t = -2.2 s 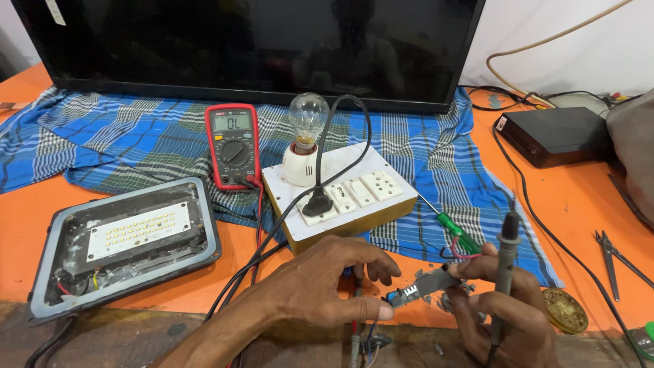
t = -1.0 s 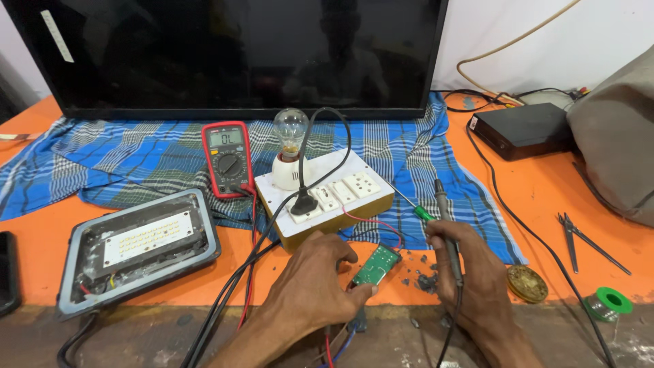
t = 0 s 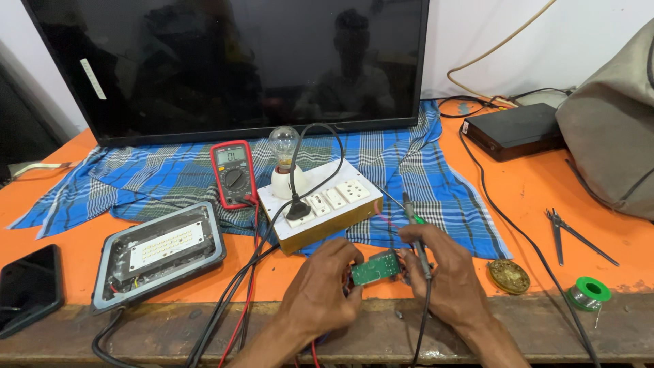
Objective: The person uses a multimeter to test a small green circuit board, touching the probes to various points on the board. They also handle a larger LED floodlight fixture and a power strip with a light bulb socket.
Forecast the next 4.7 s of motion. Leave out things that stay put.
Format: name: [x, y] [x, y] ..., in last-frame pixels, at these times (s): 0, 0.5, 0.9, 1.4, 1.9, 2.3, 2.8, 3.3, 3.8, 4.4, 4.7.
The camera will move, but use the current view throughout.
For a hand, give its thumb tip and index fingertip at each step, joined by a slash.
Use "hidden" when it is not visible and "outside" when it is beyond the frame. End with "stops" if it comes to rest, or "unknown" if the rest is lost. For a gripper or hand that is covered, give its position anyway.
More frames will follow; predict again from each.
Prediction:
grey multimeter probe with black tip: [418, 239] [414, 245] [412, 244] [422, 251] [424, 258] stops
left hand: [358, 285]/[356, 264] [358, 285]/[363, 244] [349, 285]/[346, 263] [363, 297]/[365, 287] [359, 306]/[366, 298] [360, 306]/[370, 290] [357, 311]/[361, 292] [366, 325]/[362, 297] stops
right hand: [404, 254]/[404, 233] [402, 261]/[397, 241] [399, 262]/[398, 243] [411, 270]/[411, 257] stops

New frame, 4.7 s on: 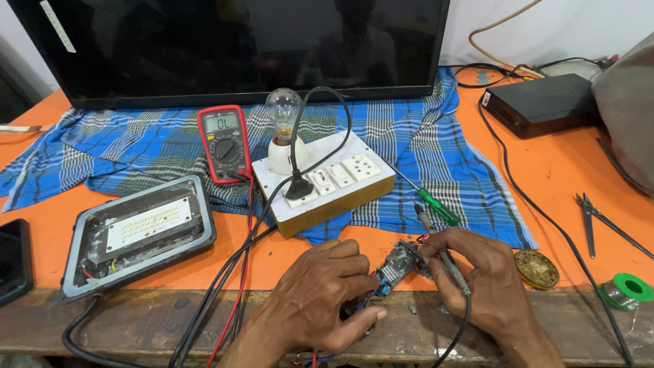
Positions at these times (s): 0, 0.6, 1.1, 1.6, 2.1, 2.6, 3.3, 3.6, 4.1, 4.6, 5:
small green circuit board: [396, 266] [396, 267] [387, 256] [389, 251] [398, 256] [397, 253] [398, 249] [395, 249] [387, 250] stops
grey multimeter probe with black tip: [442, 252] [443, 251] [442, 242] [431, 238] [435, 237] [437, 238] [447, 233] [447, 234] [445, 239] [451, 238] [450, 238]
left hand: [377, 319]/[370, 293] [373, 305]/[373, 272] [356, 280]/[371, 256] [350, 265]/[371, 255] [356, 259]/[378, 255] [357, 253]/[379, 235] [357, 240]/[373, 233] [355, 257]/[368, 235] [351, 259]/[357, 238] [349, 259]/[355, 231] [351, 258]/[358, 237]
right hand: [433, 262]/[428, 250] [434, 263]/[428, 252] [427, 264]/[424, 241] [421, 270]/[419, 234] [416, 266]/[417, 233] [416, 261]/[422, 235] [421, 260]/[435, 232] [419, 261]/[435, 234] [425, 263]/[433, 242] [429, 261]/[439, 242] [430, 258]/[437, 241]

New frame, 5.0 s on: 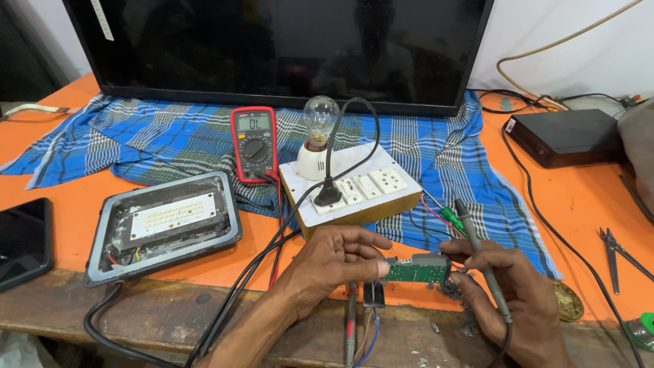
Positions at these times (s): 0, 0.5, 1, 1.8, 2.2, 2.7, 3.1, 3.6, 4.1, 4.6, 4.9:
small green circuit board: [416, 270] [424, 264] [430, 261] [424, 263] [422, 266] [431, 267] [439, 268] [435, 263] [431, 263] [425, 274] [420, 271]
grey multimeter probe with black tip: [482, 260] [486, 266] [494, 265] [483, 260] [477, 261] [498, 270] [501, 286] [501, 281] [513, 269] [482, 257] [483, 259]
left hand: [383, 271]/[387, 250] [387, 276]/[390, 247] [398, 291]/[387, 220] [402, 291]/[392, 237] [401, 297]/[404, 256] [401, 299]/[398, 281] [403, 302]/[397, 288] [394, 302]/[392, 299] [398, 296]/[395, 265] [393, 293]/[401, 268] [389, 284]/[394, 269]
right hand: [459, 278]/[469, 262] [457, 281]/[478, 269] [458, 277]/[486, 275] [452, 277]/[474, 263] [448, 282]/[468, 262] [459, 275]/[487, 275] [461, 275]/[494, 292] [463, 271]/[492, 287] [470, 271]/[503, 271] [457, 270]/[470, 257] [458, 260]/[468, 253]

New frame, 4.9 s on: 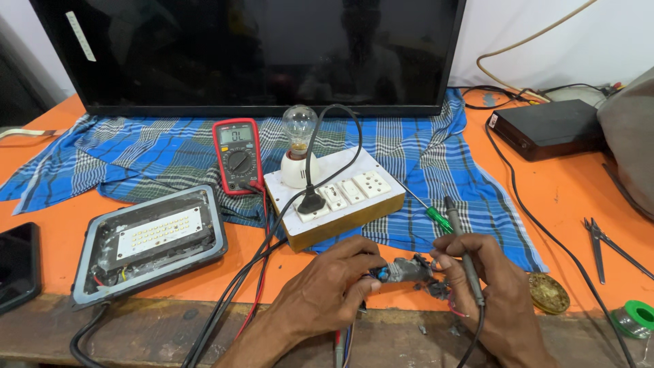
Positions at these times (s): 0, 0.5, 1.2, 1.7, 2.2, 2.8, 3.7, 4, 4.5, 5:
left hand: [373, 286]/[378, 271] [377, 269]/[373, 273] [376, 272]/[373, 278] [376, 272]/[372, 277] [376, 272]/[370, 282] [381, 275]/[359, 287] [383, 272]/[360, 287] [384, 272]/[365, 286] [385, 266]/[375, 279] [381, 276]/[384, 269]

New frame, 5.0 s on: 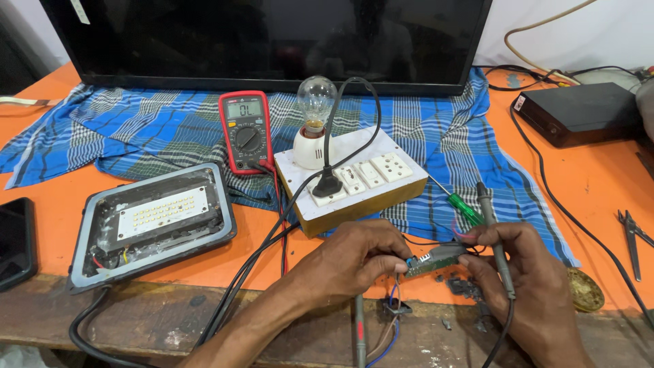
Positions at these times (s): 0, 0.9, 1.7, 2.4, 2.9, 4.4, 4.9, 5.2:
grey multimeter probe with black tip: [496, 242] [494, 250] [493, 255] [493, 253] [489, 256] [486, 252] [495, 248] [492, 245]
left hand: [402, 268]/[405, 260] [400, 270]/[410, 264] [397, 270]/[402, 251] [396, 268]/[401, 250] [398, 273]/[402, 255] [393, 271]/[399, 248] [397, 268]/[402, 261] [394, 268]/[403, 261]
right hand: [467, 261]/[481, 240] [470, 264]/[482, 248] [470, 267]/[481, 251] [467, 267]/[480, 250] [469, 269]/[475, 255] [459, 265]/[474, 251] [464, 265]/[479, 249] [462, 259]/[476, 244]

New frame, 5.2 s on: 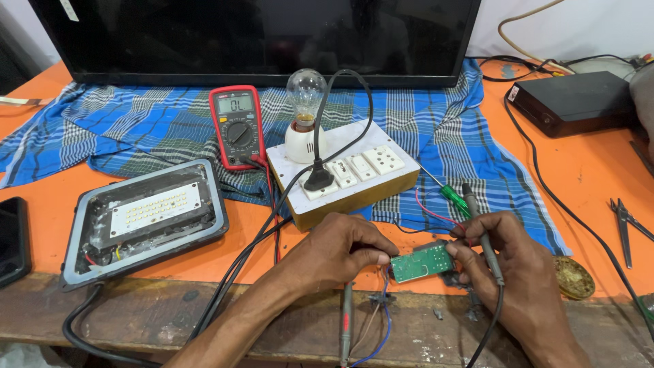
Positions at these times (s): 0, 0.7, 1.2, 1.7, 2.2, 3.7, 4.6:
grey multimeter probe with black tip: [484, 236] [492, 235] [515, 248] [511, 256] [491, 282] [334, 274] [342, 282]
grey multimeter probe with red tip: [346, 319] [346, 319] [346, 314] [326, 260] [351, 267] [513, 305] [485, 310]
left hand: [387, 261]/[396, 254] [385, 254]/[391, 248] [325, 289]/[350, 282] [338, 251]/[352, 232] [386, 254]/[392, 243] [369, 285]/[374, 274] [373, 287]/[381, 280]
right hand: [455, 250]/[468, 235] [459, 244]/[476, 230] [490, 234]/[495, 211] [491, 242]/[485, 223] [500, 283]/[499, 259] [494, 301]/[494, 279] [467, 303]/[464, 288]

